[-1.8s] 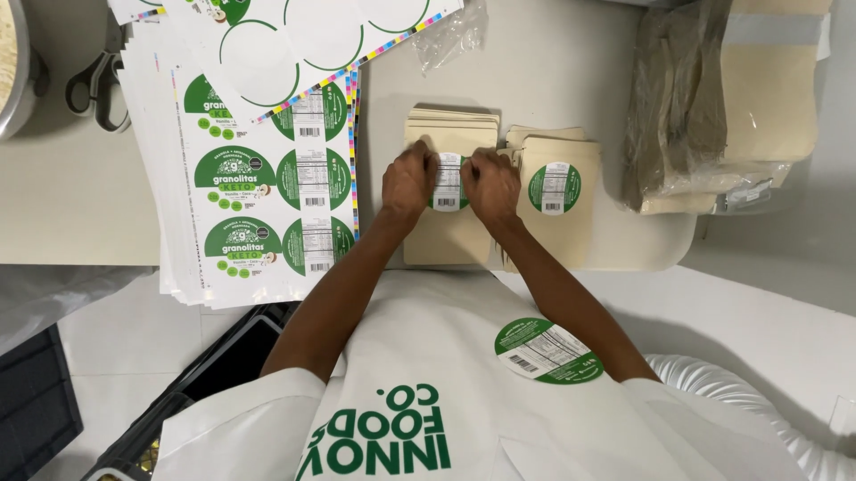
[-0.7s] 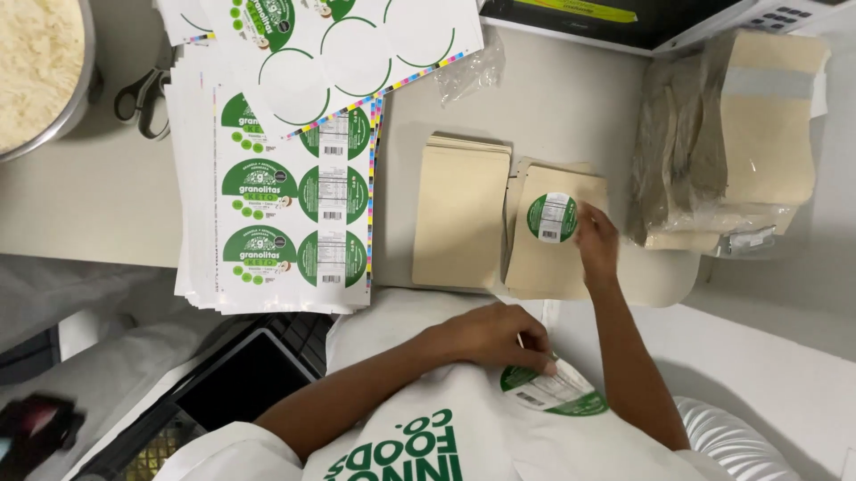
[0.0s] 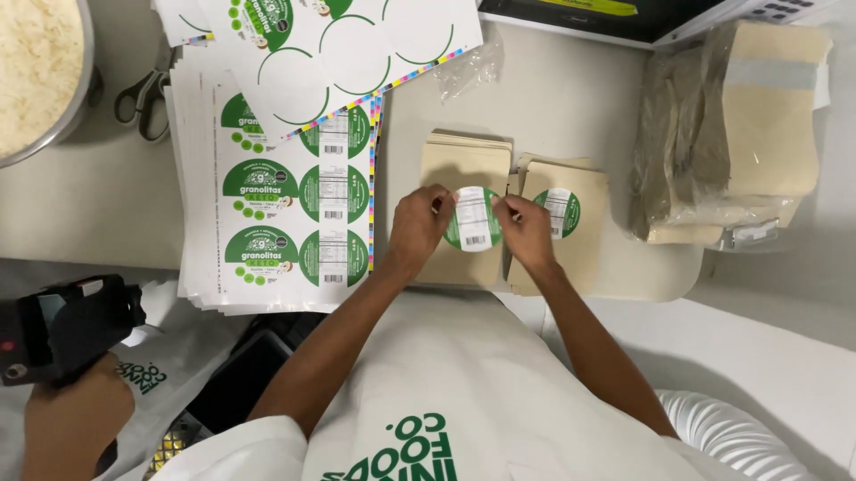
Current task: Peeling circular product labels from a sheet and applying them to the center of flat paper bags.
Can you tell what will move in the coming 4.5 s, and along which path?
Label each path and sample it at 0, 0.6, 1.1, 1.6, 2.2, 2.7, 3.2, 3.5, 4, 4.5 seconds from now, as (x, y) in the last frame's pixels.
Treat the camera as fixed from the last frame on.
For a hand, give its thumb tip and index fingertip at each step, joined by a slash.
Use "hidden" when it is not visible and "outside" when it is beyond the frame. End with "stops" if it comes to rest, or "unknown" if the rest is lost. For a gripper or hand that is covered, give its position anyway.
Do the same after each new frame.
flat tan paper bag: (461, 215) (461, 215) (468, 231) (554, 233) stops
round green nutrition label: (472, 219) (458, 208) (466, 220) (556, 213) stops
round green nutrition label: (333, 258) (333, 258) (333, 258) (333, 260) (406, 239) (396, 229) (543, 376) stops
round green nutrition label: (333, 194) (333, 194) (333, 194) (333, 194) (388, 191) (414, 176) (441, 182) (433, 182) (451, 186) (435, 323)
round green nutrition label: (334, 131) (334, 131) (334, 131) (334, 131) (365, 134) (387, 124) (421, 123) (413, 122) (452, 128) (497, 131)
white sheet of green labels: (294, 195) (294, 195) (294, 195) (294, 202) (343, 216) (373, 210) (400, 200) (388, 206) (412, 202) (457, 193)
left hand: (451, 197)/(452, 201) (432, 170)/(432, 155) (446, 192)/(443, 176) (362, 280)/(357, 272) (422, 272)/(424, 256) (355, 240)/(364, 240) (149, 347)/(246, 351) (381, 236)/(374, 210) (447, 216)/(453, 210) (419, 379)/(434, 341)
right hand: (495, 203)/(493, 218) (477, 197)/(492, 190) (497, 240)/(509, 243) (554, 215)/(568, 204) (423, 271)/(415, 258) (461, 269)/(456, 255) (473, 226)/(473, 218) (450, 218)/(448, 203) (466, 222)/(459, 204) (507, 175)/(512, 169)

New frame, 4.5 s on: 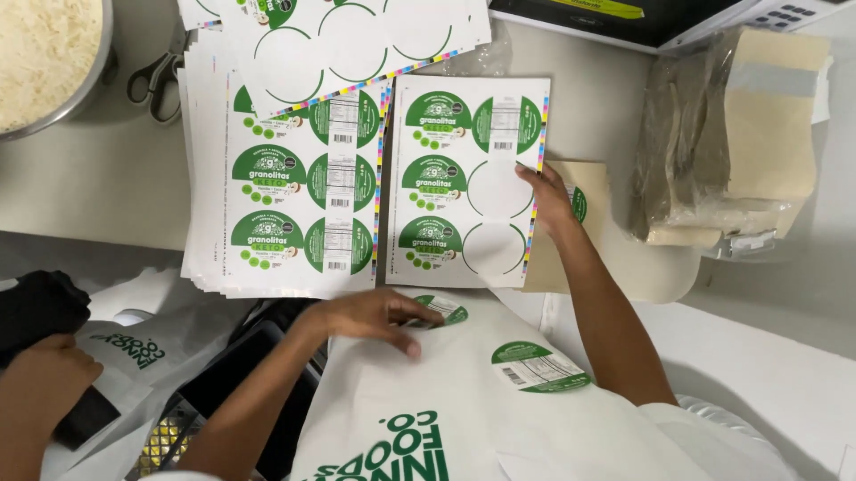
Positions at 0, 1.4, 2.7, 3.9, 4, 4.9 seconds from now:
flat tan paper bag: (460, 212) (460, 212) (460, 212) (460, 212) (573, 205) (570, 223)
round green nutrition label: (439, 310) (428, 305) (428, 305) (445, 305) (444, 283) (465, 201)
round green nutrition label: (506, 126) (104, 32) (469, 203) (566, 213) stops
white sheet of green labels: (465, 182) (405, 61) (355, 42) stops
left hand: (425, 354)/(440, 322) (38, 56)/(65, 58) (450, 178)/(441, 183) (442, 288)/(441, 282) (436, 259)/(439, 253) (445, 171)/(442, 153)
right hand: (516, 166)/(520, 162) (480, 47)/(474, 30) (494, 183)/(497, 202) (600, 235)/(625, 228) (577, 231)/(587, 224) (479, 176)/(498, 176)

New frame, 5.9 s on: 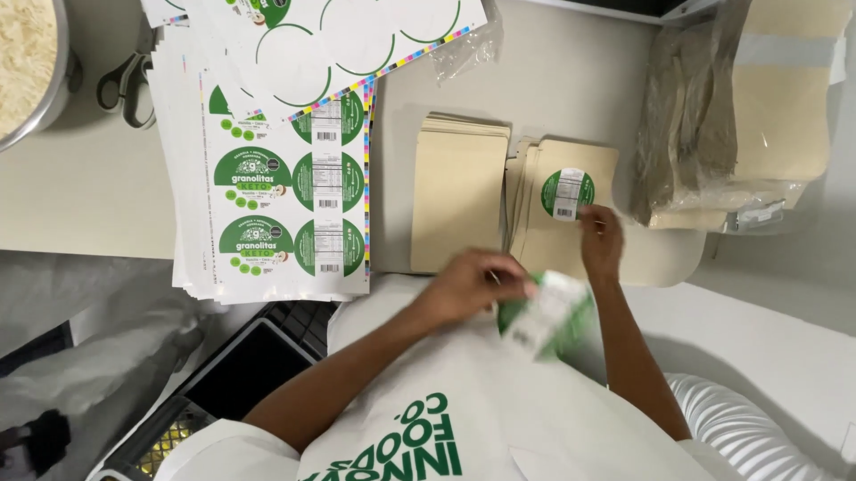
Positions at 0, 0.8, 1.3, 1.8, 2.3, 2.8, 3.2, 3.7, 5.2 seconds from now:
flat tan paper bag: (459, 203) (459, 203) (459, 206) (557, 213) (568, 212) stops
round green nutrition label: (546, 315) (456, 191) (456, 192) (556, 201) (565, 201) stops
round green nutrition label: (329, 247) (329, 247) (329, 247) (329, 247) (325, 250) (390, 244) (410, 237) (488, 277) (542, 354)
round green nutrition label: (328, 182) (328, 182) (328, 182) (328, 182) (328, 182) (367, 179) (390, 176) (459, 158) (437, 300)
round green nutrition label: (328, 116) (328, 116) (328, 116) (328, 116) (328, 116) (339, 118) (360, 116) (439, 95) (537, 118)
white sheet of green labels: (288, 183) (288, 183) (288, 183) (288, 183) (288, 186) (327, 201) (353, 200) (422, 171) (489, 173)
left hand: (535, 291)/(530, 282) (442, 175)/(435, 173) (426, 153)/(428, 135) (375, 249)/(329, 203) (368, 247)/(339, 230) (420, 257)/(407, 235) (424, 262)/(425, 253) (471, 289)/(475, 280) (506, 190)/(516, 164)
right hand: (583, 210)/(583, 210) (473, 168)/(482, 178) (458, 245)/(456, 216) (597, 217)/(604, 213) (427, 228)/(430, 224) (415, 254)/(411, 255) (435, 258)/(425, 247) (513, 234)/(503, 229) (550, 181)/(552, 171)

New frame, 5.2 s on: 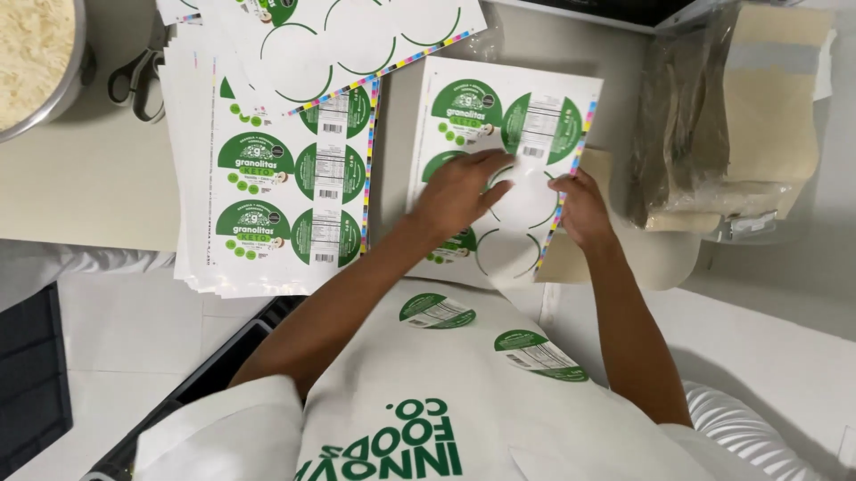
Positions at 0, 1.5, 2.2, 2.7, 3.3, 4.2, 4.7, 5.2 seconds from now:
flat tan paper bag: (457, 200) (457, 200) (457, 200) (457, 200) (530, 204) (585, 181) stops
flat tan paper bag: hidden hidden hidden hidden (463, 198) (463, 198) (463, 198) (530, 207)
round green nutrition label: (437, 311) (437, 311) (437, 311) (437, 311) (437, 311) (461, 192) (460, 189) (525, 200)
round green nutrition label: (540, 128) (341, 118) (461, 194) (460, 186) (525, 193) (574, 186) stops
white sheet of green labels: (492, 176) (348, 44) (344, 64) stops
left hand: (508, 182)/(518, 157) (316, 146)/(314, 132) (440, 176)/(430, 181) (431, 162)/(435, 142) (455, 269)/(433, 273) (446, 169)/(443, 169) (433, 155)/(438, 137) (515, 229)/(509, 215)
right hand: (552, 187)/(553, 177) (434, 86)/(430, 111) (486, 181)/(488, 202) (441, 202)/(441, 174) (560, 224)/(569, 210) (477, 167)/(482, 179) (437, 232)/(430, 204) (555, 230)/(564, 212)

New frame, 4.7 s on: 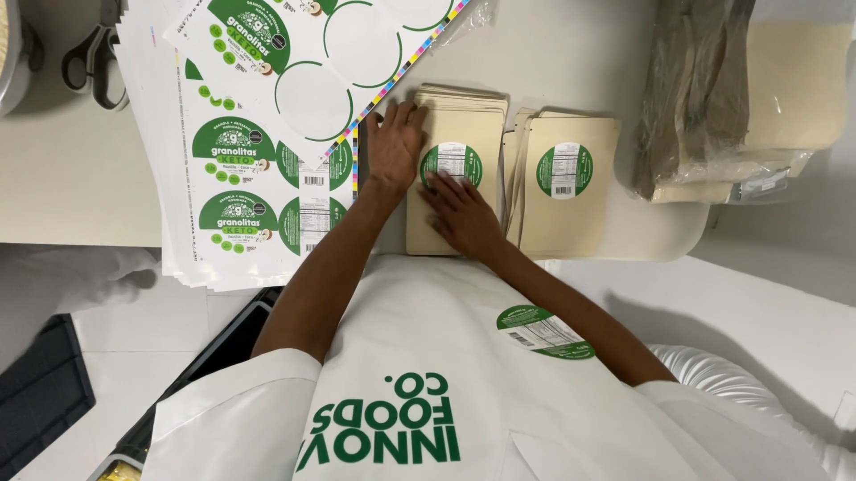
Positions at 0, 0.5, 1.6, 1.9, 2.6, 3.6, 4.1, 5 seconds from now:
flat tan paper bag: (455, 183) (526, 185) (568, 187) (568, 187) hidden hidden hidden hidden
flat tan paper bag: hidden (451, 178) (451, 178) (451, 178) (566, 162) (578, 192) stops
round green nutrition label: (546, 331) (546, 331) (455, 164) (451, 164) (567, 152) (582, 175) stops
round green nutrition label: (451, 168) (521, 176) (567, 179) (567, 179) hidden hidden hidden hidden
round green nutrition label: (313, 226) (313, 226) (313, 226) (313, 226) (313, 226) (309, 251) (380, 221) (517, 369)
round green nutrition label: (314, 160) (314, 160) (314, 160) (314, 160) (314, 160) (314, 160) (352, 169) (420, 152)
round green nutrition label: hidden hidden hidden hidden hidden (323, 116) (327, 100) (391, 93)
white sheet of green labels: (317, 36) (317, 36) (317, 36) (317, 36) (317, 14) (286, 30) stops
white sheet of green labels: (269, 164) (269, 164) (269, 164) (269, 164) (269, 164) (289, 177) (325, 168) (383, 161)
left hand: (419, 133)/(424, 112) (507, 218)/(501, 200) (440, 149)/(438, 135) (430, 131)/(424, 108) (371, 100)/(354, 25) (358, 228)/(338, 193) (405, 247)/(390, 209) (486, 420)/(492, 415)
right hand: (426, 217)/(418, 188) (553, 208)/(562, 188) (476, 149)/(481, 165) (455, 161)/(457, 132) (603, 183)/(608, 172) (436, 210)/(437, 199) (399, 249)/(393, 243) (462, 208)/(461, 200)

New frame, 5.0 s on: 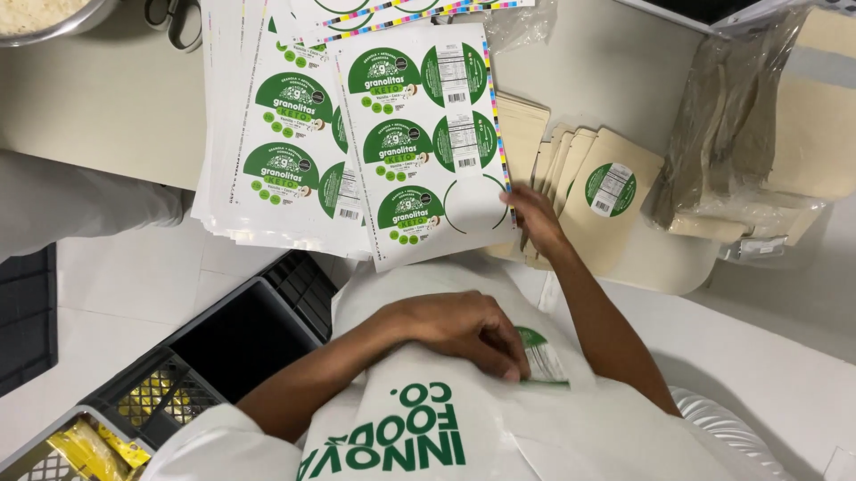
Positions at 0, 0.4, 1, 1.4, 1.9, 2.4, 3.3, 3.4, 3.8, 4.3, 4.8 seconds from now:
flat tan paper bag: (519, 163) (519, 163) (519, 163) (519, 163) (519, 163) (519, 163) (519, 163) (519, 163) (519, 163) (519, 163) (572, 182)
round green nutrition label: (535, 357) (532, 323) stops
round green nutrition label: (464, 140) (475, 153) (438, 287) (429, 282) stops
round green nutrition label: (453, 75) (479, 91) (527, 100) (543, 69) (552, 41) outside (484, 170) (489, 178) (490, 167) (493, 162) (557, 183)
white sheet of green labels: (425, 146) (438, 154) (479, 153) (497, 130) (521, 116) (445, 22) outside stops
left hand: (522, 375)/(526, 374) (494, 183)/(495, 168) (433, 273)/(444, 276) (522, 129)/(530, 81) (537, 89)/(546, 67) outside (488, 172)/(462, 116) (477, 151)/(465, 150) (476, 144)/(470, 145) (471, 129)/(474, 113) (471, 196)/(449, 191)
right hand: (502, 193)/(499, 189) (489, 192)/(486, 169) (548, 174)/(540, 169) (547, 133)/(547, 110) (551, 103)/(541, 91) (524, 17)/(517, 14) (513, 150)/(501, 163) (516, 162)/(504, 173) (514, 149)/(516, 169) (464, 198)/(462, 170) (598, 212)/(602, 203)

